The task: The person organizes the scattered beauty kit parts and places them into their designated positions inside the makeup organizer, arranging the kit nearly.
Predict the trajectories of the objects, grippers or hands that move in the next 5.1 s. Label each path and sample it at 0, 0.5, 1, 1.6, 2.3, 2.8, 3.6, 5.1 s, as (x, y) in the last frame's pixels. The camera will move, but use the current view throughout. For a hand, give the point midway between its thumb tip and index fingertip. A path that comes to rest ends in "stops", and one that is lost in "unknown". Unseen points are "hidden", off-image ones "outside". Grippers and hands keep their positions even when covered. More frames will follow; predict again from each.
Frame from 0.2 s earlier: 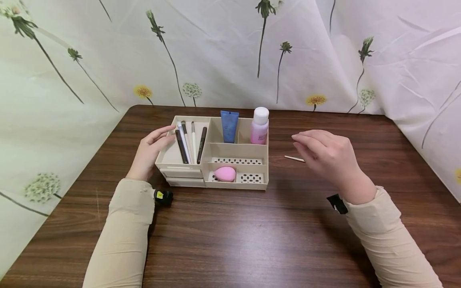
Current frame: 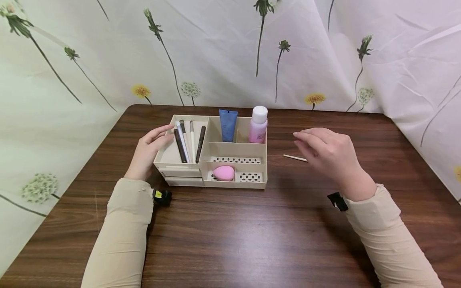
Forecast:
thin white makeup brush: (300, 158) (300, 158) (300, 158) (303, 159) (307, 160) (309, 161) (304, 151) (305, 140)
right hand: (286, 137) (292, 137) (292, 144) (305, 158) (305, 162) (307, 165) (305, 155) (298, 129)

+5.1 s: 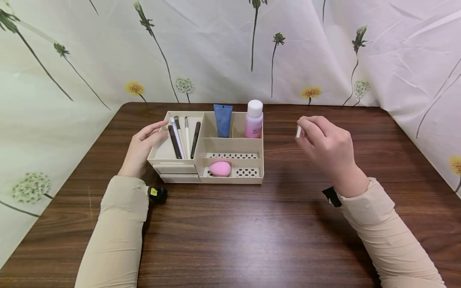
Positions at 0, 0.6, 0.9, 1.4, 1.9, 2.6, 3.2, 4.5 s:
thin white makeup brush: (299, 131) (273, 151) (251, 151) (218, 143) (198, 141) (182, 139) stops
right hand: (293, 123) (260, 142) (241, 142) (208, 136) (187, 134) (173, 130) (175, 131) (212, 117)

